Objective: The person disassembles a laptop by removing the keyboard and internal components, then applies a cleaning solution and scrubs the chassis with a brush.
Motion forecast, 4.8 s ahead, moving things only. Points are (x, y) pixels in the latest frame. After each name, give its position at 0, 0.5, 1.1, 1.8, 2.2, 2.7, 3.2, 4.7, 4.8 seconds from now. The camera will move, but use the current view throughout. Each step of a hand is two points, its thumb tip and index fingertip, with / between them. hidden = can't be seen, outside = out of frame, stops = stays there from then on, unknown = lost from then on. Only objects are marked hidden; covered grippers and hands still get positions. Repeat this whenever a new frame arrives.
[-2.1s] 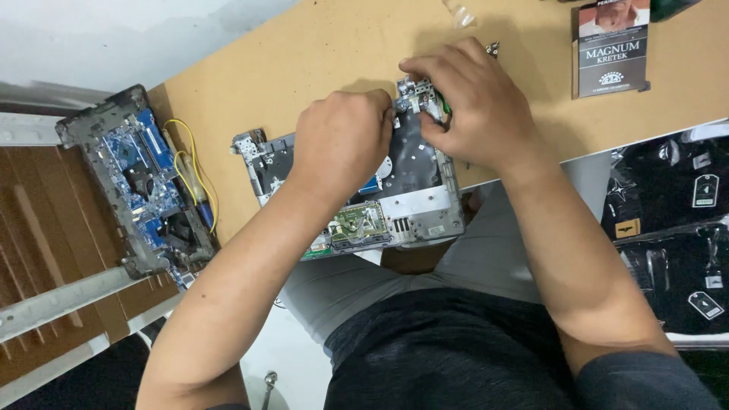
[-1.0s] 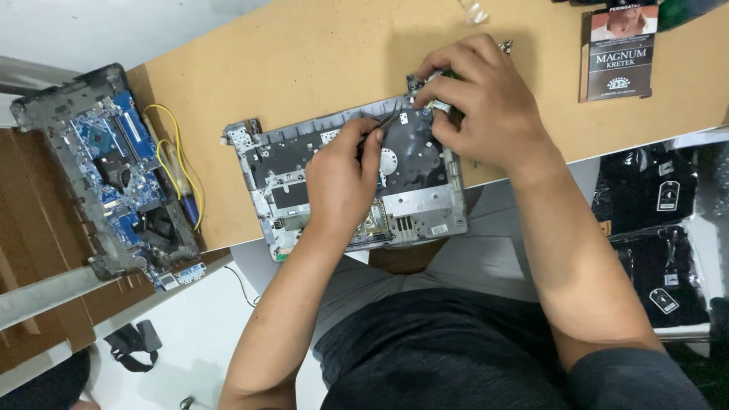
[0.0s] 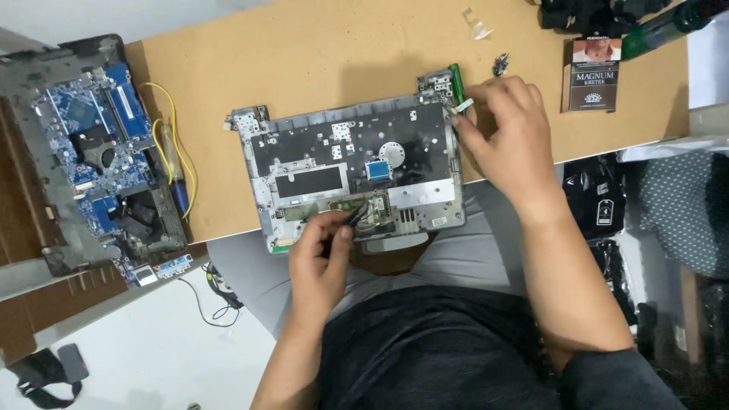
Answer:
curved metal tweezers: (355, 214) (236, 187) (232, 193) stops
small blue circuit board with white ribbon cable: (467, 104) (457, 150) (402, 180) (413, 237) (402, 232) (400, 235) (400, 238) (250, 199) (198, 188)
green-handled screwdriver: (459, 93) (459, 93) (459, 93) (459, 93) (459, 93) (459, 93) (459, 93) (494, 92) (499, 82)
left hand: (345, 230)/(348, 221) (227, 201)/(221, 191) (352, 234)/(337, 210) (372, 304)/(360, 282) (364, 283)/(362, 270) (363, 284)/(362, 272) (370, 283)/(362, 274) (220, 233)/(223, 224) (160, 228)/(164, 221)
right hand: (457, 120)/(468, 92) (443, 164)/(453, 138) (384, 211)/(381, 191) (414, 269)/(415, 245) (395, 271)/(393, 258) (389, 276)/(387, 263) (395, 272)/(393, 261) (493, 135)/(502, 114) (493, 124)/(500, 104)

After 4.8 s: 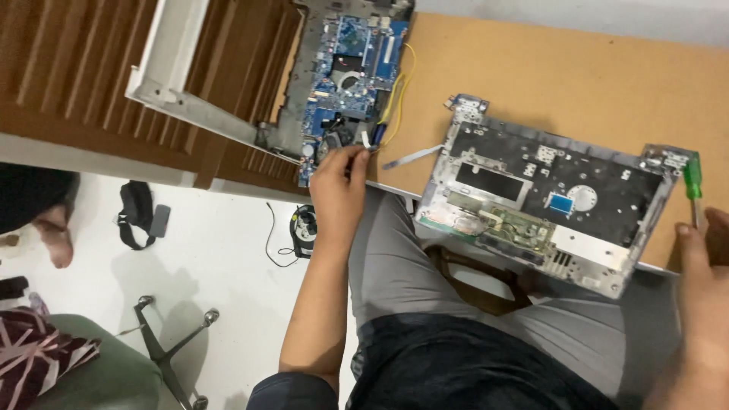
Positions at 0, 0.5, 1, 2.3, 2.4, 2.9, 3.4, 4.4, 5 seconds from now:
laptop top case with keyboard: (544, 203) (544, 203) (539, 211) (560, 219) (587, 230) (577, 250) (560, 351) (577, 358) (525, 230)
small blue circuit board with white ribbon cable: (366, 143) (330, 150) stops
green-handled screwdriver: (695, 196) (711, 205) (723, 252) stops
left hand: (362, 154)/(365, 151) (375, 168)/(375, 144) (415, 194)/(419, 167) (494, 261)/(485, 263) (504, 271)/(505, 241) (511, 288)/(515, 261) (518, 322)/(528, 274) (523, 330)/(536, 288) (466, 261)/(469, 230)
right hand: (690, 227)/(708, 213) (725, 242)/outside (612, 279)/(602, 262) (647, 331)/(696, 303) (643, 327)/(693, 297) outside outside (725, 377)/outside (703, 287)/(712, 257)

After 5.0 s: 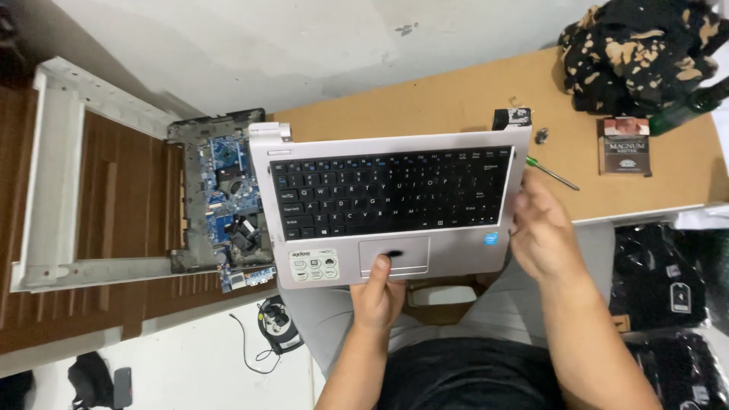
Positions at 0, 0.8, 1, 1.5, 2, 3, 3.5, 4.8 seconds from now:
laptop top case with keyboard: (390, 208) (389, 210) (394, 208) (488, 210) (455, 193) (379, 209) (398, 207) (435, 201)
curved metal tweezers: (303, 214) (303, 214) (303, 214) (303, 214) (303, 214) (303, 214) (303, 214) (320, 199)
green-handled screwdriver: (550, 173) (550, 173) (550, 173) (550, 173) (550, 173) (550, 173) (533, 164) (530, 154)
left hand: (381, 259)/(373, 234) (379, 263)/(366, 234) (379, 257)/(365, 226) (429, 232)/(445, 214) (396, 235)/(407, 213) (398, 237)/(396, 237) (396, 240)/(383, 221) (317, 205)/(309, 195)
right hand: (515, 192)/(511, 170) (535, 191)/(503, 207) (532, 183)/(497, 199) (602, 261)/(564, 204) (550, 248)/(532, 213) (518, 333)/(477, 266) (555, 183)/(554, 165) (540, 171)/(546, 164)

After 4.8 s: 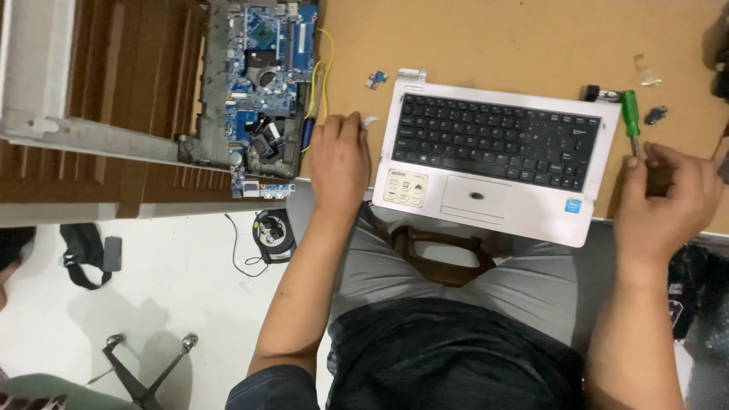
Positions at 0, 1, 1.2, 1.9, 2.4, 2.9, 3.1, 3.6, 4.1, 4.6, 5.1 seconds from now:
laptop top case with keyboard: (493, 159) (500, 165) (499, 172) (503, 175) (502, 177) (501, 176) (499, 174) (500, 173) (500, 174) (494, 171) (489, 169)
curved metal tweezers: (368, 123) (402, 63) (435, 26) outside outside hidden hidden hidden hidden hidden hidden
left hand: (361, 129)/(355, 114) (399, 125)/(397, 108) (414, 111)/(413, 100) (404, 87)/(403, 94) (406, 99)/(407, 108) (398, 105)/(397, 106) (399, 91)/(407, 101) (406, 103)/(401, 101) (404, 106)/(413, 99) (409, 105)/(410, 102) (405, 98)/(404, 89)
right hand: (637, 158)/(651, 151) (467, 142)/(483, 107) (466, 141)/(481, 107) (468, 137)/(481, 110) (466, 140)/(480, 113) (466, 139)/(480, 111) stops

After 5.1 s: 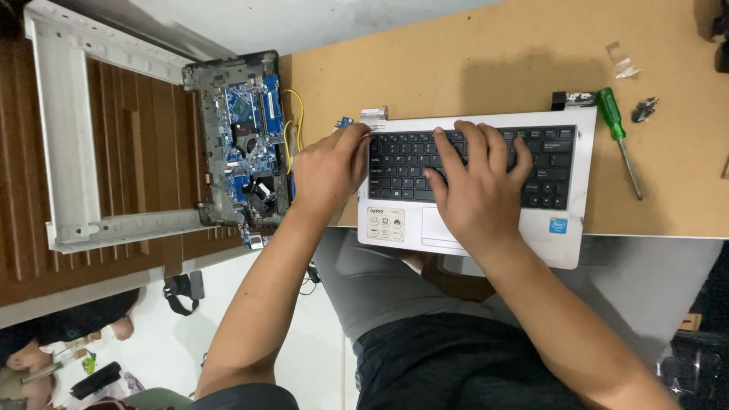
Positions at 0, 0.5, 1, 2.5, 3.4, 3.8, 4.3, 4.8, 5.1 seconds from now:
curved metal tweezers: hidden hidden hidden (371, 131) (367, 171) (362, 199) hidden hidden hidden
left hand: (365, 139)/(363, 131) (364, 142)/(368, 132) (370, 138)/(370, 137) (372, 136)/(373, 126) (367, 174)/(366, 169) (365, 200)/(364, 195) (364, 201)/(365, 198) (370, 198)/(363, 193) (367, 198)/(359, 197)
right hand: (431, 170)/(437, 136) (431, 171)/(436, 138) (434, 172)/(438, 136) (398, 150)/(395, 138) (408, 144)/(396, 140) (412, 144)/(399, 140) (408, 147)/(395, 140) (400, 148)/(385, 140) (398, 153)/(385, 139)

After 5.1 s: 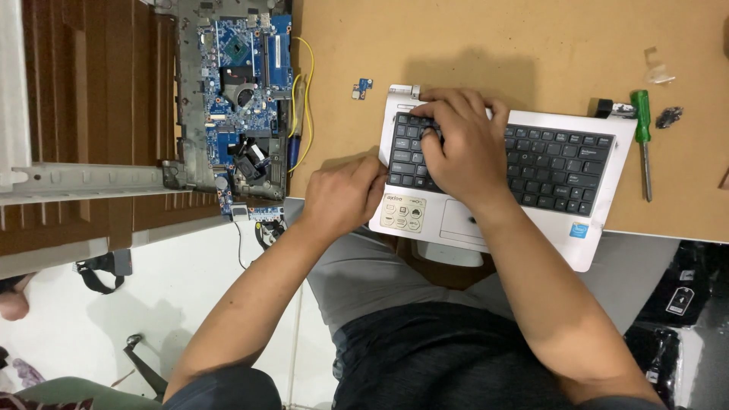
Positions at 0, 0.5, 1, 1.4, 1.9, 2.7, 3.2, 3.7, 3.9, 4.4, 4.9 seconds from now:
laptop top case with keyboard: (499, 182) (495, 180) (489, 179) (487, 180) (451, 193) (490, 161) (467, 142) (468, 152) (466, 155) (474, 145) (475, 141)
curved metal tweezers: hidden (381, 170) (379, 167) (361, 160) hidden hidden hidden (340, 226) (371, 171) (386, 162) (391, 157)
left hand: (384, 176)/(375, 175) (388, 173)/(381, 167) (384, 173)/(380, 168) (371, 172)/(354, 165) (360, 227)/(360, 238) (420, 235)/(420, 214) (420, 234)/(433, 229) (303, 226)/(335, 230) (358, 182)/(364, 180) (376, 168)/(372, 169) (381, 163)/(379, 164)
right hand: (428, 131)/(417, 114) (419, 125)/(415, 117) (410, 123)/(409, 118) (385, 125)/(411, 119) (335, 166)/(350, 160) (379, 179)/(374, 179) (366, 197)/(361, 193) (368, 211)/(364, 203) (366, 212)/(361, 204) (373, 212)/(372, 213) (378, 211)/(374, 205)

